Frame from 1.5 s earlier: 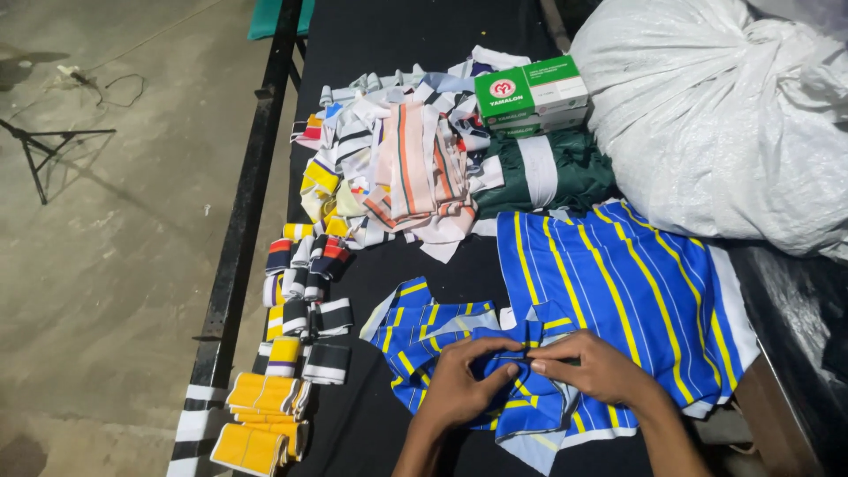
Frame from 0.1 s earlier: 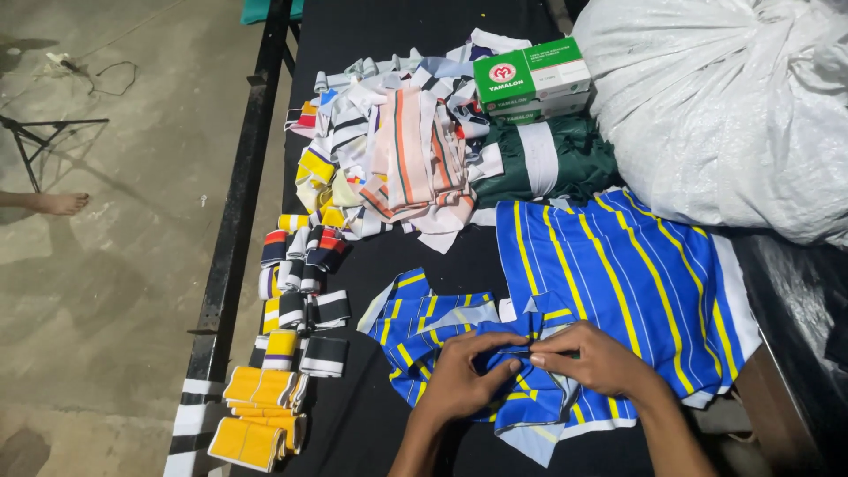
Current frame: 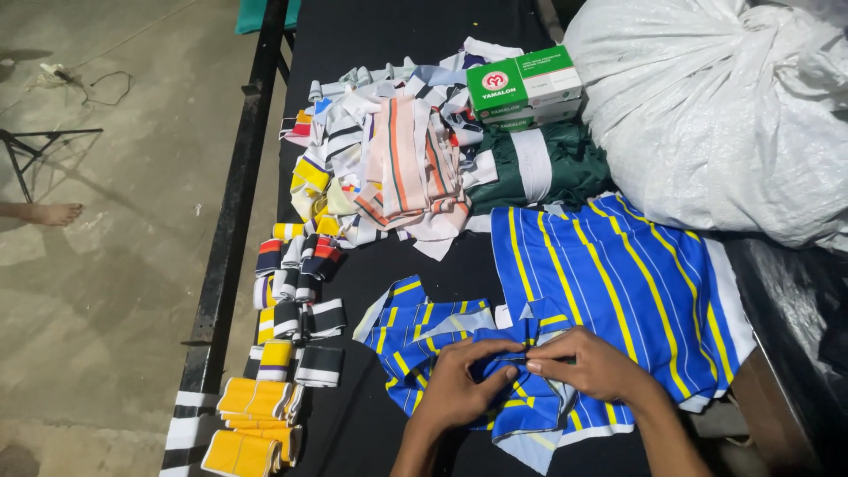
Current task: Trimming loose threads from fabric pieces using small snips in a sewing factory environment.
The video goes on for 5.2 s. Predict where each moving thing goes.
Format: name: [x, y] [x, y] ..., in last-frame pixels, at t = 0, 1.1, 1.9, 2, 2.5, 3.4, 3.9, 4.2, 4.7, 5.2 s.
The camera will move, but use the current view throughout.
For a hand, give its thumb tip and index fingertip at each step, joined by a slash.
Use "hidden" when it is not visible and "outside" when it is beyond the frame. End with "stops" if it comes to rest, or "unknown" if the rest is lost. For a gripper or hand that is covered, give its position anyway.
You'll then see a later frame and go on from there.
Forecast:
small red thread snips: [538, 354] [538, 360] [539, 362] [539, 360] [538, 360] [539, 357] [553, 348] [548, 354] [566, 342] [564, 322]
left hand: [517, 369]/[523, 347] [517, 372]/[524, 347] [517, 372]/[524, 345] [517, 373]/[524, 345] [518, 371]/[526, 340] [517, 368]/[522, 335] [498, 347]/[497, 310] [496, 356]/[491, 340] [474, 363]/[453, 361] [451, 331]/[459, 298]
right hand: [527, 367]/[522, 378] [526, 369]/[549, 390] [527, 368]/[552, 388] [527, 369]/[547, 389] [527, 371]/[517, 372] [530, 366]/[518, 366] [557, 358]/[530, 337] [520, 370]/[509, 340] [546, 357]/[535, 352] [551, 335]/[545, 331]

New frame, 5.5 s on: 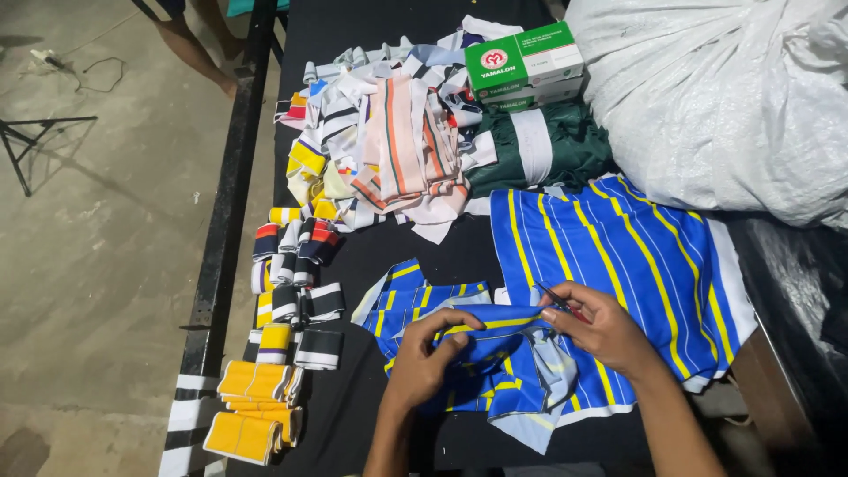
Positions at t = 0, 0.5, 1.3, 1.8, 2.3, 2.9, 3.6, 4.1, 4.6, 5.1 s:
small red thread snips: [563, 303] [564, 305] [555, 308] [542, 329] [540, 336] [541, 336] [540, 332] stops
left hand: [462, 332]/[479, 329] [461, 333]/[490, 324] [495, 336]/[500, 320] [496, 346]/[504, 344] [500, 335]/[497, 323] [506, 338]/[505, 317] [504, 336]/[506, 311] [509, 338]/[509, 313] [507, 336]/[508, 311] [516, 338]/[516, 314]
right hand: [546, 314]/[539, 307] [543, 317]/[537, 309] [546, 314]/[529, 305] [527, 337]/[513, 327] [529, 342]/[515, 334] [530, 342]/[516, 336] [528, 341]/[520, 334] [528, 340]/[519, 331] stops

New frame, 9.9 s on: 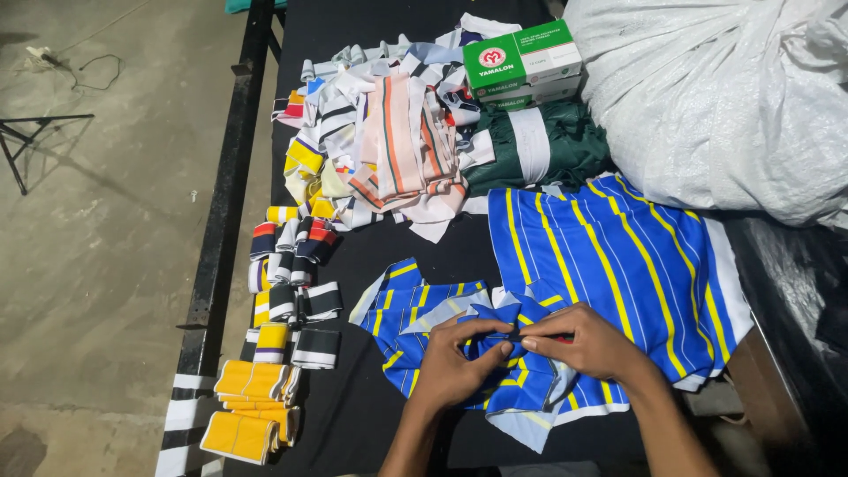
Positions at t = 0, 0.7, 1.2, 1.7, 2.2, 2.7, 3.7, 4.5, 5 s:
small red thread snips: [537, 337] [536, 336] [537, 336] [538, 337] [538, 339] [538, 338] [539, 339] [551, 309] [559, 306]
left hand: [510, 343]/[512, 327] [510, 344]/[513, 327] [512, 344]/[515, 327] [515, 346]/[518, 329] [519, 348]/[521, 330] [518, 350]/[522, 332] [519, 350]/[523, 332] [501, 339]/[501, 299] [475, 318]/[487, 296]
right hand: [526, 344]/[517, 334] [525, 345]/[516, 338] [525, 346]/[515, 338] [523, 348]/[515, 343] [522, 348]/[518, 352] [522, 349]/[516, 350] [521, 350]/[517, 357] [550, 317]/[527, 308] [537, 319]/[531, 312]

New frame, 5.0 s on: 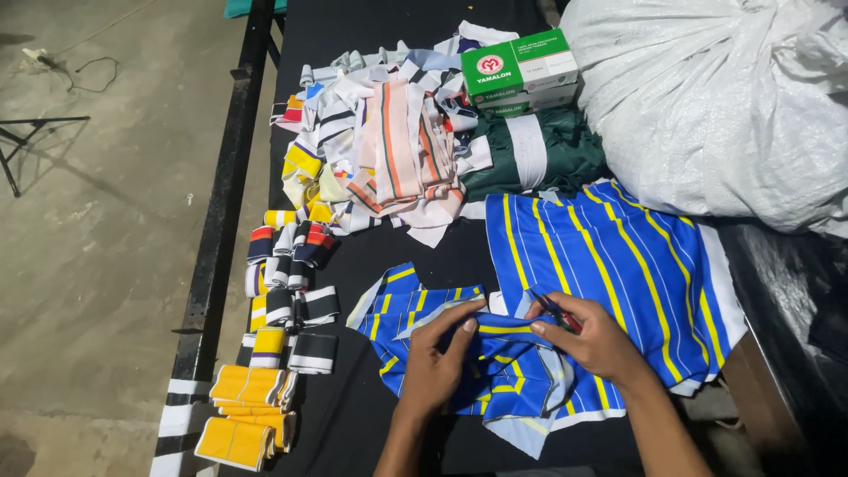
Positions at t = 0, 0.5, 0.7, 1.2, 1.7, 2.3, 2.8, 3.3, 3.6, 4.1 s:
small red thread snips: [555, 311] [562, 311] [562, 311] [554, 310] [550, 309] [540, 334] [534, 334] stops
left hand: [472, 323]/[484, 302] [475, 334]/[489, 325] [474, 330]/[474, 301] [468, 336]/[501, 341] [499, 351]/[517, 355] [501, 340]/[501, 317] [502, 336]/[498, 310] stops
right hand: [534, 325]/[528, 318] [542, 321]/[532, 315] [540, 322]/[532, 317] [531, 318]/[522, 312] [536, 318]/[520, 309] [534, 342]/[516, 336] [528, 342]/[514, 329] [527, 340]/[514, 330] [525, 339]/[511, 327] [525, 338]/[512, 321]

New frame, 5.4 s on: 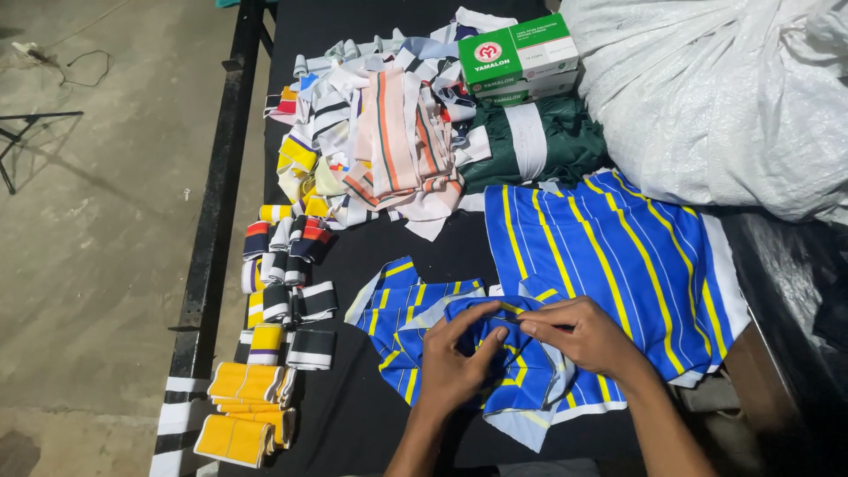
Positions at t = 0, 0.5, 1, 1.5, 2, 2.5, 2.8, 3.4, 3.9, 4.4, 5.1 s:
left hand: [504, 330]/[500, 304] [500, 327]/[499, 303] [505, 331]/[508, 307] [506, 331]/[507, 306] [505, 332]/[507, 307] [507, 332]/[510, 308] [507, 333]/[509, 308] [505, 331]/[506, 306] [505, 334]/[511, 313] stops

